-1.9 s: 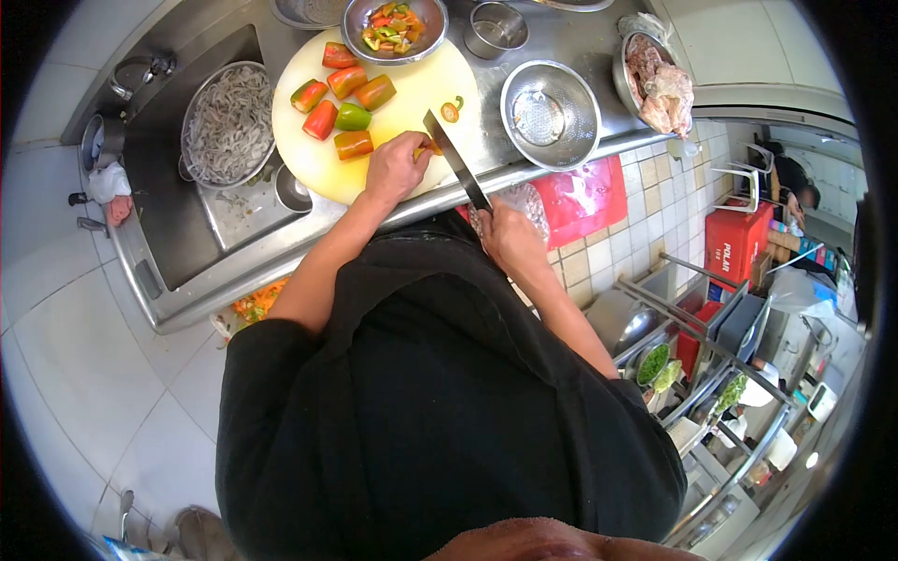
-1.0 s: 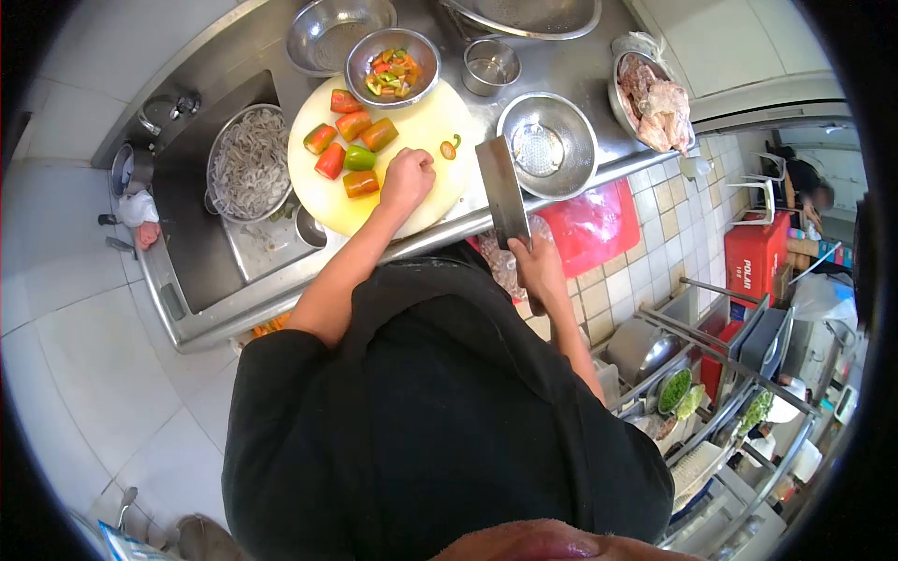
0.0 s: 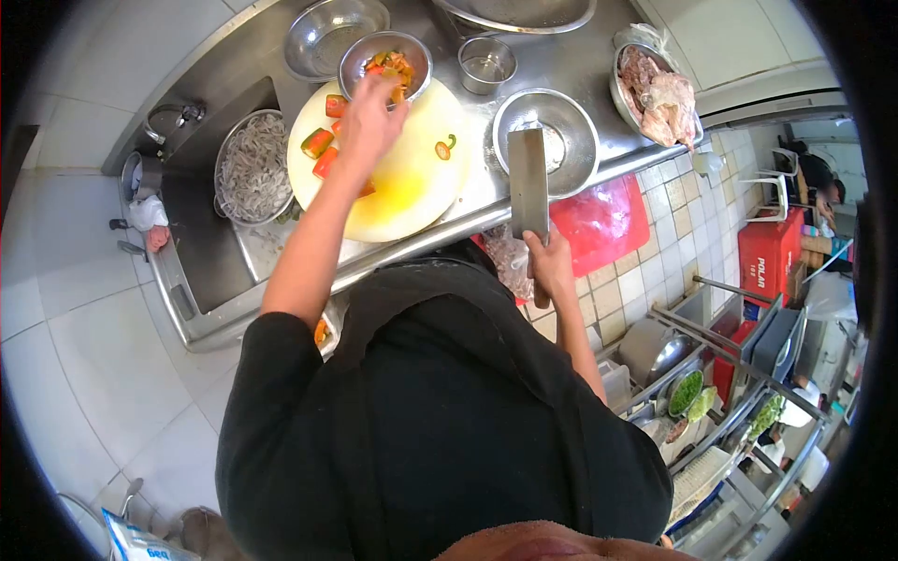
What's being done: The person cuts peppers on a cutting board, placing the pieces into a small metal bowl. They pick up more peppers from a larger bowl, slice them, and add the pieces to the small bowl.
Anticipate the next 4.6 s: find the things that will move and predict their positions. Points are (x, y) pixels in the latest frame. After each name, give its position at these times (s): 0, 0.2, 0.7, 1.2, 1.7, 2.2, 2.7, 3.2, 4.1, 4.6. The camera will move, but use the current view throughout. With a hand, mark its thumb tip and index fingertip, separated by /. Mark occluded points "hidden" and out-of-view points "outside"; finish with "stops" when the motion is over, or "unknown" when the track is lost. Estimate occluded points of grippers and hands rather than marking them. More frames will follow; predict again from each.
cleaver with wooden handle: (529, 192) (542, 190) (605, 230) (603, 220) (481, 168) (465, 164) (476, 211) (464, 211) (476, 211) (472, 194)
small metal bowl of chopped peppers: (384, 67) (384, 69) (511, 116) (549, 141) stops
orange-red pepper: (366, 188) (366, 188) (366, 188) (366, 188) (366, 188) (366, 188) (370, 195) (412, 176) (435, 168) (425, 167)
left hand: (401, 108)/(398, 98) (394, 111)/(391, 110) (493, 154)/(495, 154) (479, 150)/(479, 130) (320, 301)/(318, 280) (285, 286)/(271, 271) (371, 202)/(364, 186) (417, 194)/(407, 162) (438, 180)/(428, 160) (428, 169)/(411, 164)
right hand: (527, 234)/(528, 236) (537, 231)/(537, 234) (587, 257)/(585, 260) (586, 248)/(583, 253) (494, 210)/(499, 213) (478, 199)/(491, 203) (489, 253)/(500, 255) (485, 256)/(495, 257) (491, 247)/(497, 256) (483, 228)/(486, 241)

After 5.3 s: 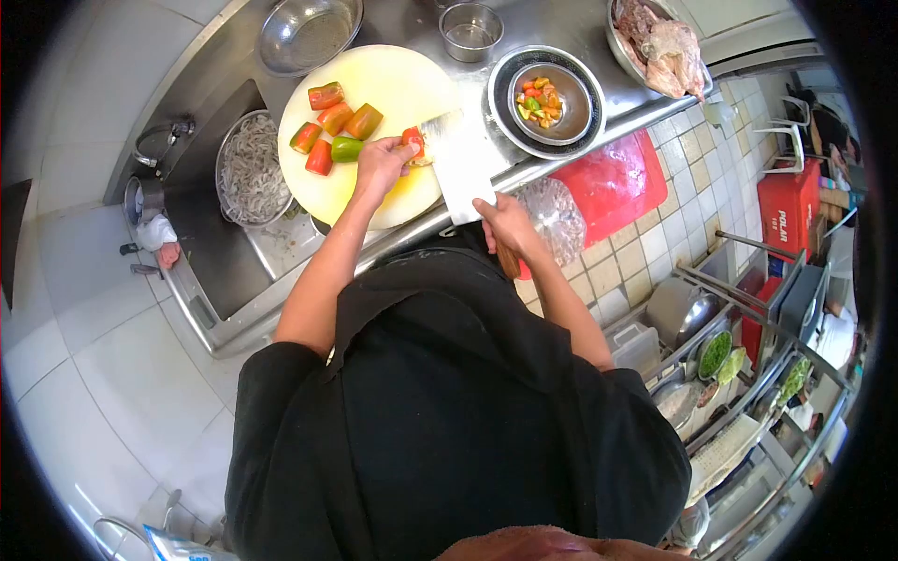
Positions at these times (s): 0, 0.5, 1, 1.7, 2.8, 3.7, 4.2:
cleaver with wooden handle: (462, 171) (456, 165) (441, 160) (439, 166) (432, 172) (439, 166) (460, 154)
orange-red pepper: (415, 144) (409, 154) (399, 164) (404, 167) hidden (393, 167) (412, 138)
left hand: (416, 146)/(409, 143) (404, 154)/(402, 150) (387, 167)/(388, 167) (403, 168)/(401, 165) (408, 170)/(397, 156) (308, 347)/(297, 347) (406, 150)/(393, 142)
right hand: (475, 200)/(477, 211) (471, 196)/(472, 206) (460, 188)/(467, 200) (455, 195)/(462, 205) (453, 201)/(461, 209) (462, 199)/(467, 205) (477, 192)/(483, 196)

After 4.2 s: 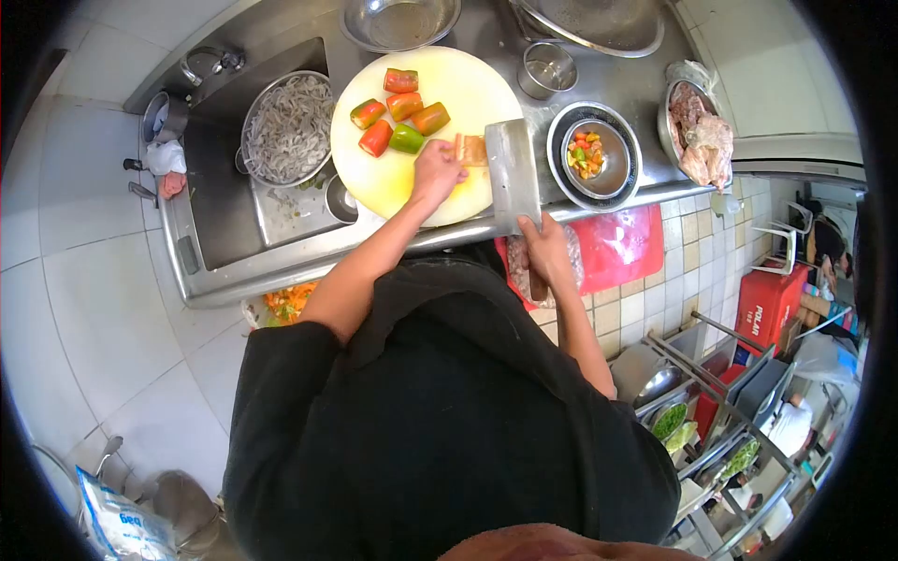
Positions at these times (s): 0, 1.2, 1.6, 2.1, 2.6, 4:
cleaver with wooden handle: (514, 180) (509, 221) (500, 211) (492, 218) (511, 229) (489, 228)
orange-red pepper: (471, 150) (499, 136) stops
green pepper: (407, 139) (443, 173) (448, 173) (453, 172) (469, 180) (464, 183)
left hand: (461, 159)/(449, 147) (448, 186)/(436, 156) (455, 191)/(446, 159) (453, 186)/(451, 153) (471, 182)/(455, 169) (314, 281)/(312, 274)
right hand: (521, 218)/(521, 223) (525, 262)/(534, 268) (523, 259)/(532, 266) (518, 261)/(529, 263) (524, 272)/(532, 278) (492, 268)/(498, 275)

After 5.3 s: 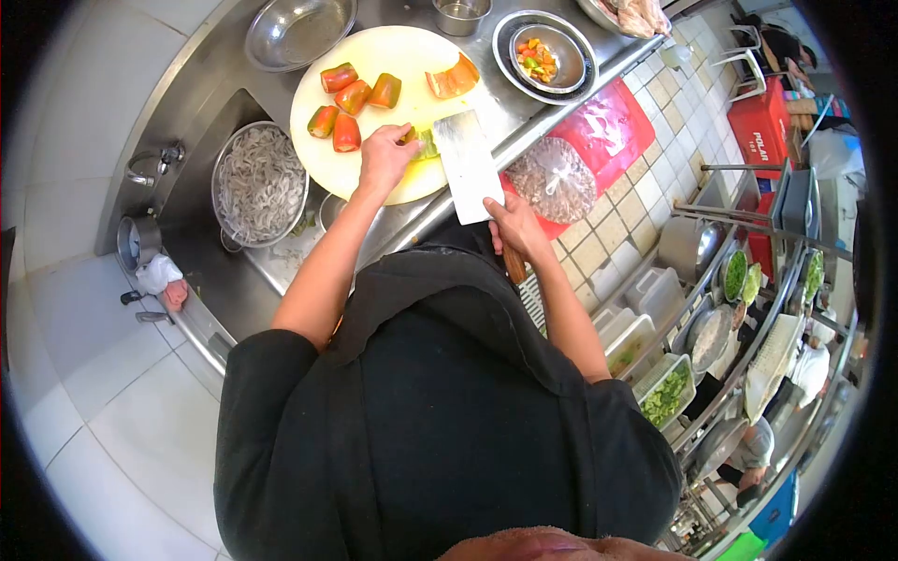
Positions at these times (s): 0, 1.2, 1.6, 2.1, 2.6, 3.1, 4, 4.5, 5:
cleaver with wooden handle: (469, 170) (447, 177) (444, 175) (457, 165) (457, 163) (460, 156) (487, 183) (483, 178) (460, 183)
green pepper: (422, 143) (406, 159) (442, 70) stops
olive-orange pepper: (384, 91) (384, 91) (384, 91) (384, 91) (384, 91) (384, 91) (388, 93) (411, 141) (412, 142)
pale pepper core: hidden (419, 154) (416, 159) (408, 139) (422, 143) hidden hidden hidden hidden
left hand: (420, 143)/(407, 126) (392, 156)/(391, 157) (407, 155)/(418, 142) (409, 145)/(410, 138) (415, 146)/(411, 141) (368, 224)/(358, 199) (392, 79)/(371, 60) (416, 160)/(410, 126) (419, 161)/(414, 126)
right hand: (484, 197)/(485, 211) (460, 202)/(459, 212) (462, 201)/(459, 211) (478, 194)/(482, 203) (476, 195)/(481, 201) (481, 192)/(483, 198) (503, 223)/(512, 224) (503, 220)/(514, 216) (494, 223)/(507, 221)

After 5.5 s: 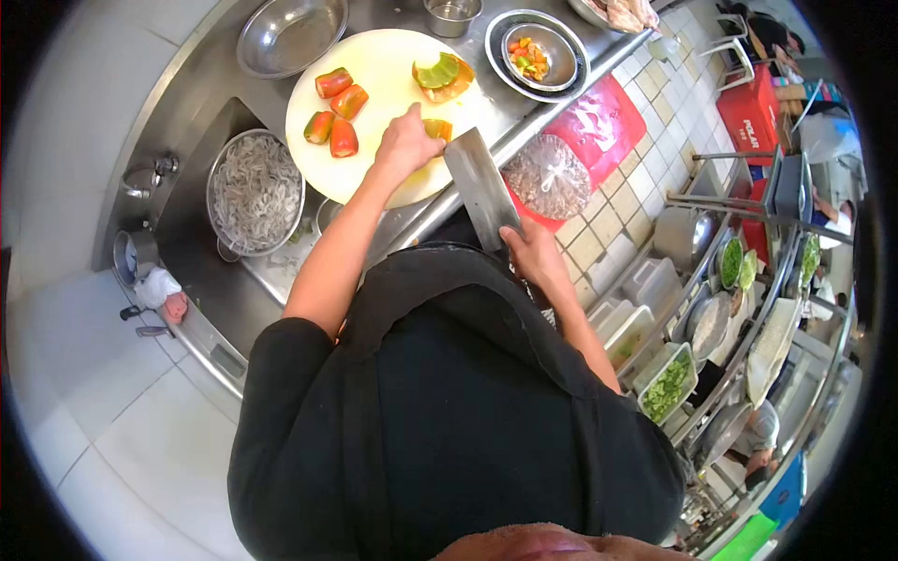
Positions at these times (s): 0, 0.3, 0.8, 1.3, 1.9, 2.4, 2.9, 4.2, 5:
cleaver with wooden handle: (483, 192) (487, 179) (483, 171) (467, 160) (460, 157) (458, 160) (452, 172) (426, 176) (428, 170)
olive-orange pepper: (436, 132) (438, 130) (427, 130) (417, 134) (413, 139) (408, 148) (405, 160) (389, 167) (433, 73)
pale pepper core: hidden hidden hidden hidden hidden hidden hidden (394, 150) (339, 200)
left hand: (443, 141)/(416, 115) (452, 136)/(416, 117) (434, 127)/(410, 116) (423, 129)/(407, 128) (424, 135)/(406, 132) (410, 145)/(400, 141) (401, 158)/(401, 155) (377, 167)/(376, 161) (354, 199)/(343, 183)
right hand: (503, 229)/(512, 237) (504, 218)/(513, 223) (499, 205)/(500, 217) (477, 192)/(477, 206) (470, 191)/(473, 205) (473, 192)/(477, 208) (469, 202)/(470, 213) (442, 204)/(444, 212) (451, 202)/(464, 213)

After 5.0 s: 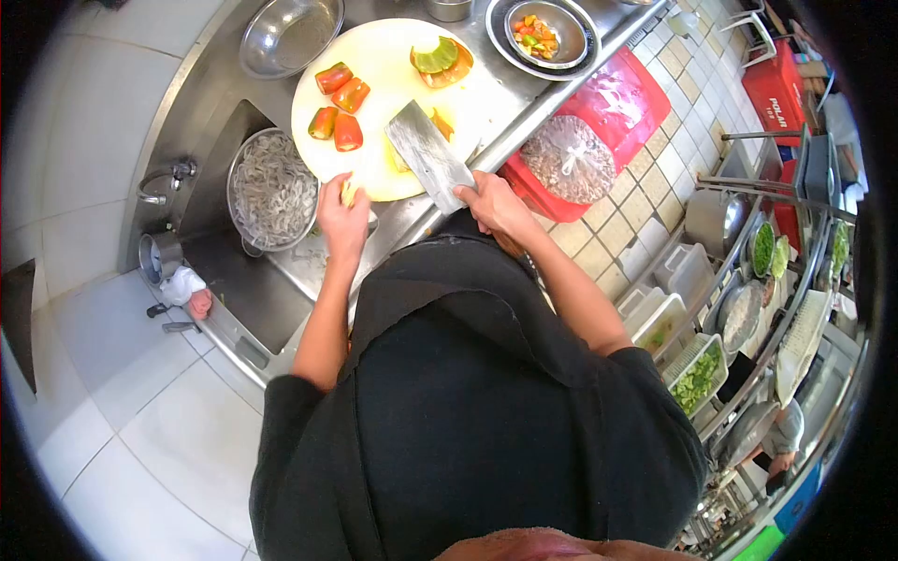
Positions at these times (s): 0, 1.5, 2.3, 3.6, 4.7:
cleaver with wooden handle: (432, 158) (487, 151) (497, 147) (460, 169) (484, 166)
red pepper with green streak: (334, 77) (334, 77) (342, 71) (403, 138) (430, 132)
left hand: (360, 192)/(349, 177) (404, 41)/(382, 29) (350, 84)/(335, 46) (412, 158)/(405, 120) (431, 129)/(415, 121)
right hand: (458, 190)/(472, 201) (512, 200)/(525, 196) (523, 211)/(521, 202) (498, 221)/(512, 221) (505, 208)/(519, 218)

